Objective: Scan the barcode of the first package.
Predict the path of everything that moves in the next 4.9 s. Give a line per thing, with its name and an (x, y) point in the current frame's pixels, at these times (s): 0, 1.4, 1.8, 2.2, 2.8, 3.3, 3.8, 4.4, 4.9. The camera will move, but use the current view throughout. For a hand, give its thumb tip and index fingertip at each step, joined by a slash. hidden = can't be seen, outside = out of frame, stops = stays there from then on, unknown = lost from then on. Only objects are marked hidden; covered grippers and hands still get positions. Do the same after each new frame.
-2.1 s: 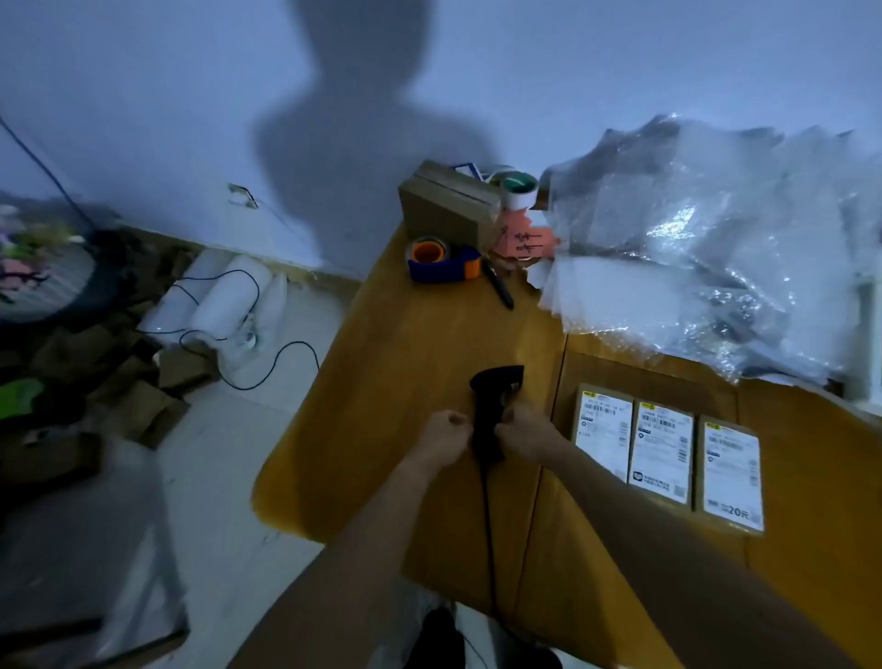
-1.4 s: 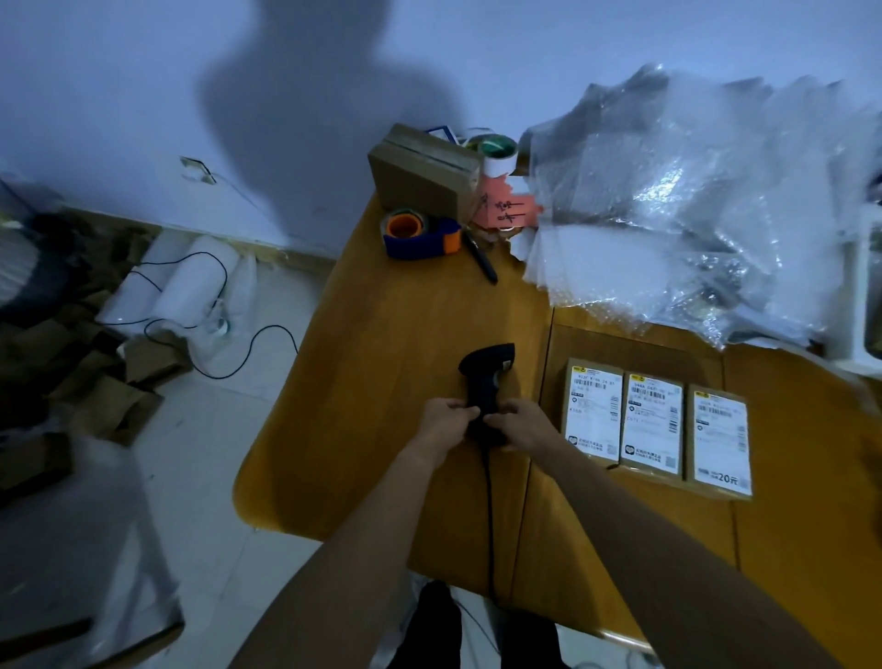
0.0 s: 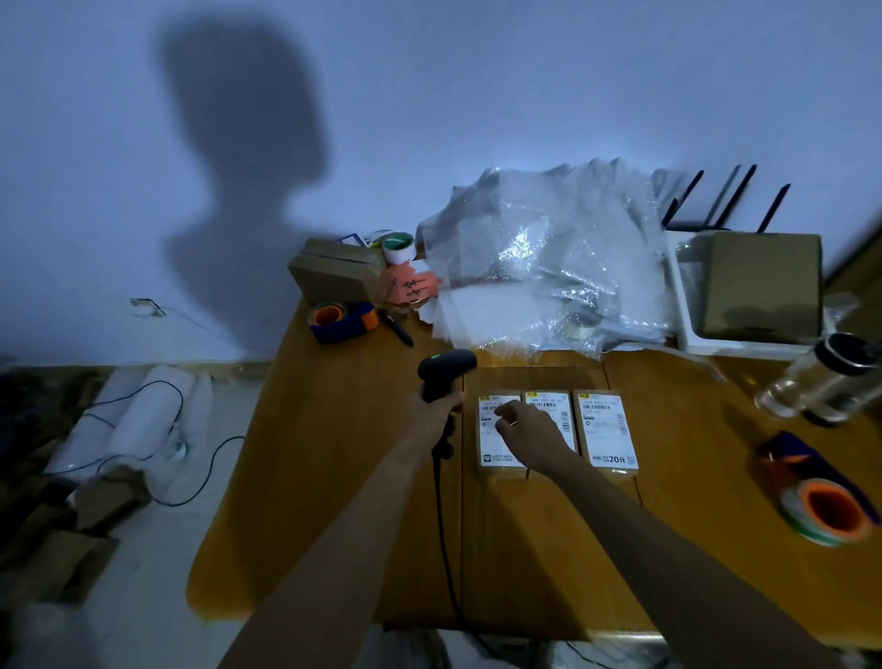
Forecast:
black barcode scanner: (441, 390) (434, 435) (409, 444) (410, 447) (435, 406) (472, 372) (455, 374) (462, 385) (464, 391)
small labeled cardboard package: (496, 433) (485, 432) (461, 441) (459, 433) (489, 388) (542, 356) (558, 351) (564, 357) (567, 359)
left hand: (463, 397)/(459, 395) (457, 445)/(454, 443) (430, 451)/(428, 451) (430, 452)/(429, 454) (458, 415)/(457, 418) (499, 379)/(501, 395) (490, 375)/(489, 392) (499, 387)/(494, 404) (500, 393)/(483, 416)
right hand: (499, 419)/(496, 410) (506, 437)/(510, 428) (478, 454)/(476, 449) (467, 452)/(472, 448) (496, 420)/(509, 398) (519, 377)/(531, 365) (531, 375)/(556, 353) (540, 380)/(563, 353) (542, 382)/(573, 357)

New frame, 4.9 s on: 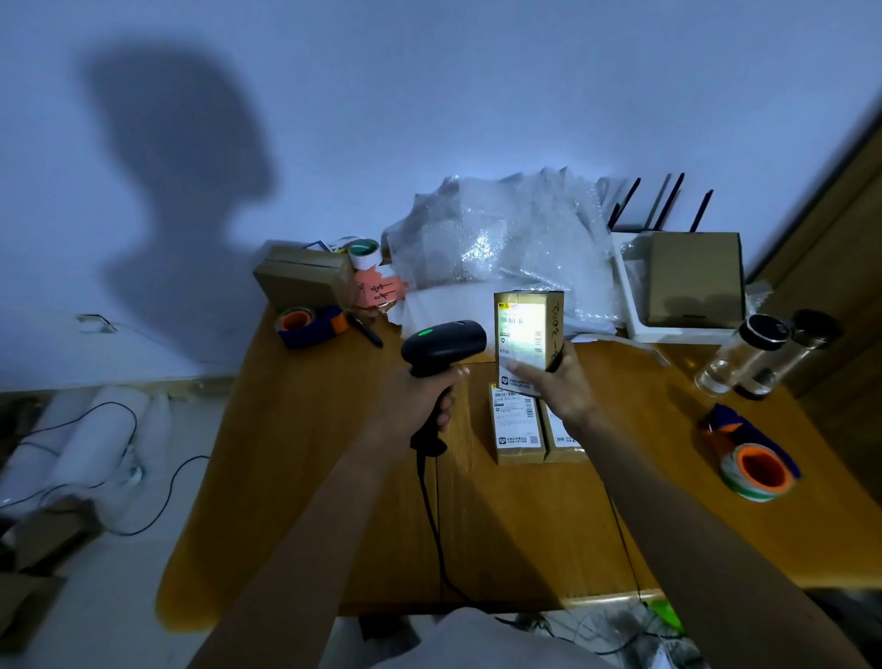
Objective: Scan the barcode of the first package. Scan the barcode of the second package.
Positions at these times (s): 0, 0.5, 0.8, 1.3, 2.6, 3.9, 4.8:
black barcode scanner: (436, 374) (430, 373) (412, 376) (376, 388) (369, 417) (414, 403) (420, 414)
small labeled cardboard package: (528, 342) (527, 343) (504, 359) (451, 403) (450, 419) (459, 422) (459, 422)
left hand: (469, 374)/(455, 396) (461, 374)/(451, 391) (443, 374)/(435, 392) (409, 382)/(395, 404) (401, 412)/(388, 431) (443, 401)/(434, 418) (447, 415)/(436, 433)
right hand: (507, 367)/(533, 343) (507, 369)/(526, 346) (487, 380)/(499, 371) (445, 416)/(458, 418) (451, 450)/(457, 452) (503, 443)/(531, 410) (485, 438)/(535, 423)

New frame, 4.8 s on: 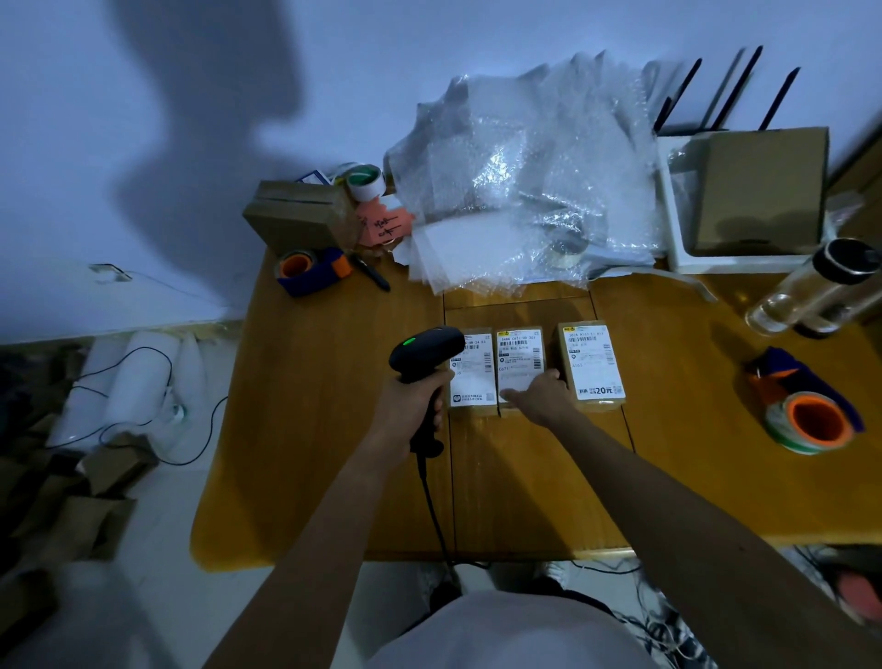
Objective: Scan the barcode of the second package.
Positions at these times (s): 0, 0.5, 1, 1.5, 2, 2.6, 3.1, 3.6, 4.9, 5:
black barcode scanner: (423, 377) (427, 379) (432, 371) (441, 323) (452, 305) (446, 317) (441, 330) (437, 334) (433, 355) (434, 355)
small labeled cardboard package: (520, 364) (517, 369) (526, 370) (542, 321) (559, 275) (559, 287) (556, 290) (553, 296) (523, 374) (521, 374)
left hand: (453, 376)/(440, 397) (456, 378)/(445, 396) (463, 371)/(458, 385) (480, 324)/(463, 347) (496, 307)/(478, 334) (491, 320)/(471, 346) (482, 335)/(464, 357) (477, 335)/(458, 362) (466, 354)/(452, 371) (467, 356)/(454, 372)
right hand: (500, 390)/(556, 371) (500, 396)/(546, 381) (520, 392)/(539, 393) (544, 339)/(544, 336) (549, 307)/(559, 283) (549, 326)/(556, 290) (544, 325)/(554, 292) (544, 324)/(550, 302) (531, 385)/(531, 398) (529, 387)/(531, 401)

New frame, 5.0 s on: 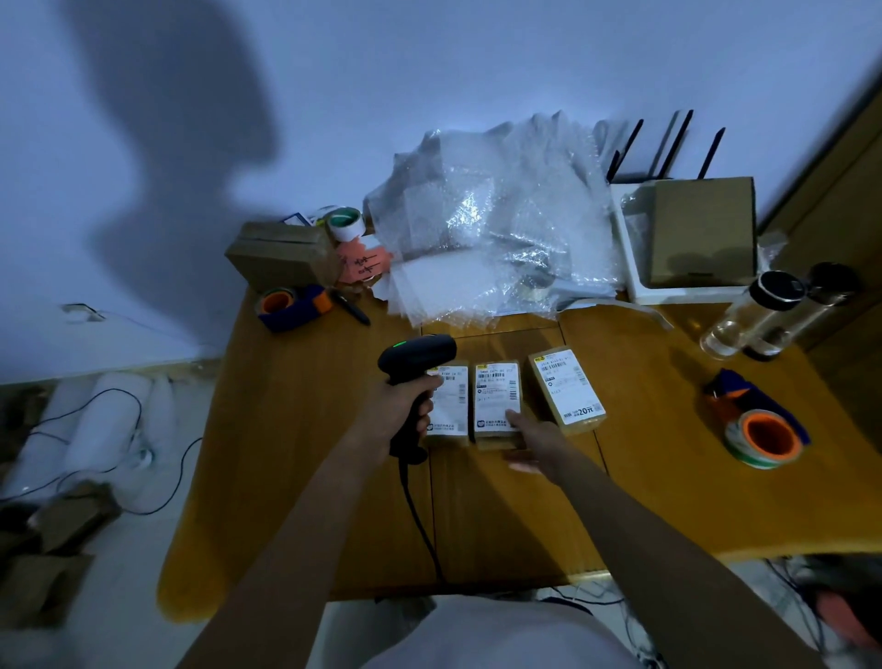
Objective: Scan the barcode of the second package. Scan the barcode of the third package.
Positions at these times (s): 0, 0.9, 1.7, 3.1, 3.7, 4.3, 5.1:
black barcode scanner: (412, 382) (425, 384) (455, 381) (430, 384) (423, 356) (394, 332) (390, 340)
small labeled cardboard package marked 20: (566, 388) (566, 388) (561, 385) (565, 403) (555, 353) (509, 297) (500, 290)
left hand: (444, 382)/(431, 398) (458, 385)/(444, 397) (488, 383)/(478, 395) (464, 383)/(450, 399) (459, 353)/(444, 373) (435, 332)/(419, 355) (431, 339)/(415, 362)
right hand: (505, 413)/(508, 428) (502, 421)/(522, 409) (556, 403)/(595, 376) (554, 424)/(564, 421) (540, 376)/(552, 371) (491, 324)/(519, 297) (482, 317)/(518, 290)

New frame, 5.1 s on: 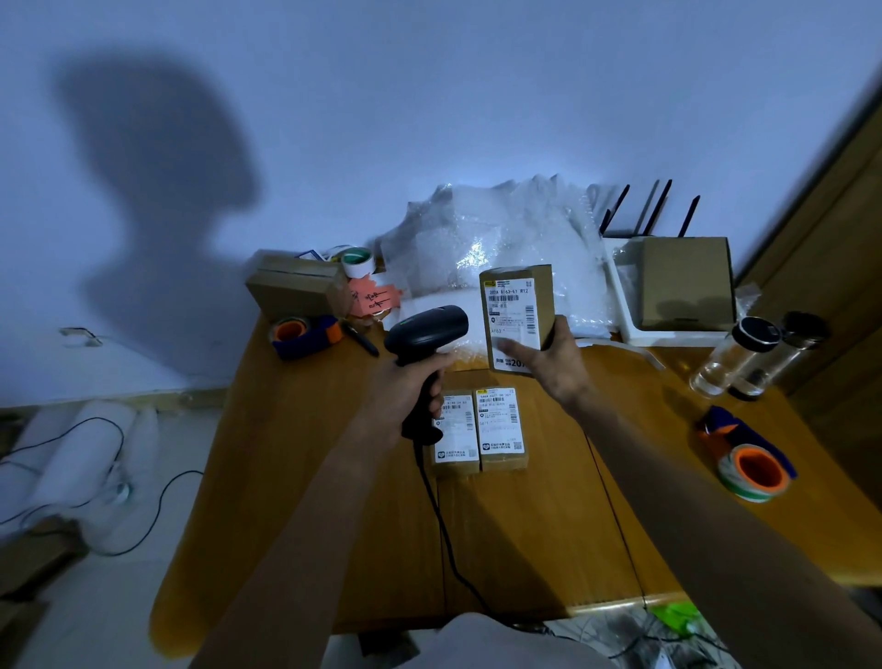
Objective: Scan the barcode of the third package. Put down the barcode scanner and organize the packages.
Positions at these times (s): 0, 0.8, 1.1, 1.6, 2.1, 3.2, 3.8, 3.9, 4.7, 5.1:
black barcode scanner: (422, 359) (427, 364) (429, 375) (430, 387) (438, 399) (424, 407) (405, 393) (401, 392) (392, 386) (381, 422)
small labeled cardboard package marked 20: (517, 320) (527, 330) (548, 355) (568, 404) (560, 426) (548, 420) stops
left hand: (458, 359)/(443, 380) (462, 366)/(449, 383) (464, 376)/(450, 393) (465, 388)/(451, 405) (471, 401)/(457, 420) (457, 405)/(446, 420) (437, 389)/(436, 402) (431, 387)/(432, 398) (393, 406)/(392, 408) (382, 442)/(384, 449)
right hand: (499, 344)/(530, 322) (509, 353)/(537, 336) (529, 375)/(542, 374) (556, 418)/(566, 421) (563, 439)/(580, 442) (552, 426)/(576, 428) (471, 406)/(466, 420) (449, 411)/(443, 432) (403, 414)/(397, 430) (399, 456)/(393, 471)

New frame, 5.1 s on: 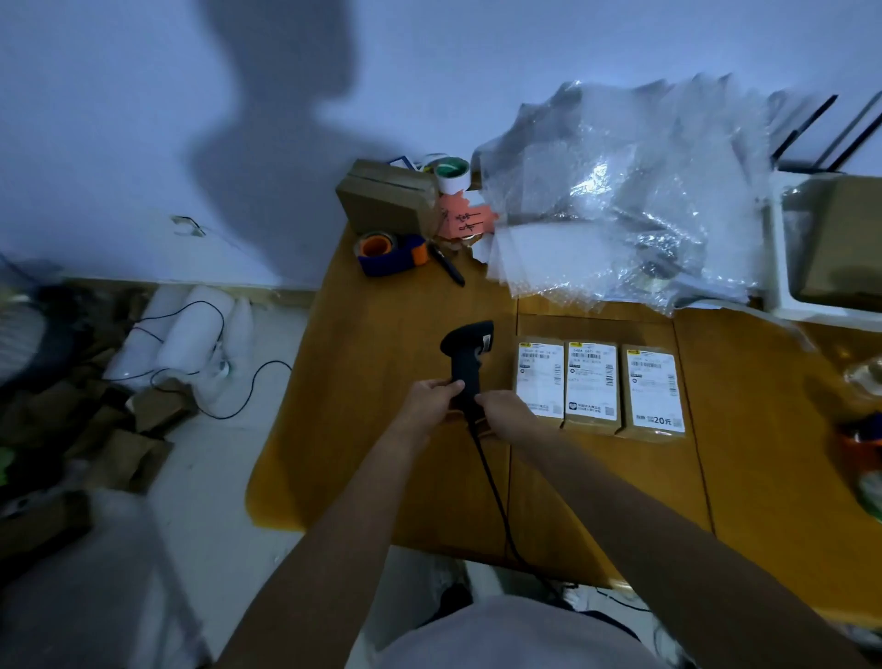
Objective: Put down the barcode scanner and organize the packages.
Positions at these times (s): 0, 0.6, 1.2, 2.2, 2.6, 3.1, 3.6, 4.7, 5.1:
small labeled cardboard package: (540, 381) (540, 381) (540, 381) (540, 381) (540, 381) (541, 381) (540, 379) (559, 384) (553, 381)
small labeled cardboard package: (591, 383) (591, 383) (591, 383) (591, 383) (591, 383) (591, 383) (598, 383) (620, 390) (614, 386)
left hand: (463, 384)/(464, 390) (454, 403)/(450, 393) (458, 401)/(445, 390) (508, 369)/(500, 372) (528, 375)/(504, 362) (533, 383)/(523, 371) (533, 399)/(514, 366) (550, 405)/(533, 382) (546, 402)/(531, 384)
right hand: (480, 401)/(471, 414) (457, 406)/(460, 399) (456, 407)/(458, 410) (569, 382)/(575, 366) (651, 402)/(667, 373) (654, 411)/(684, 402) (654, 410)/(671, 408) (680, 422)/(702, 408) (674, 420)/(691, 410)

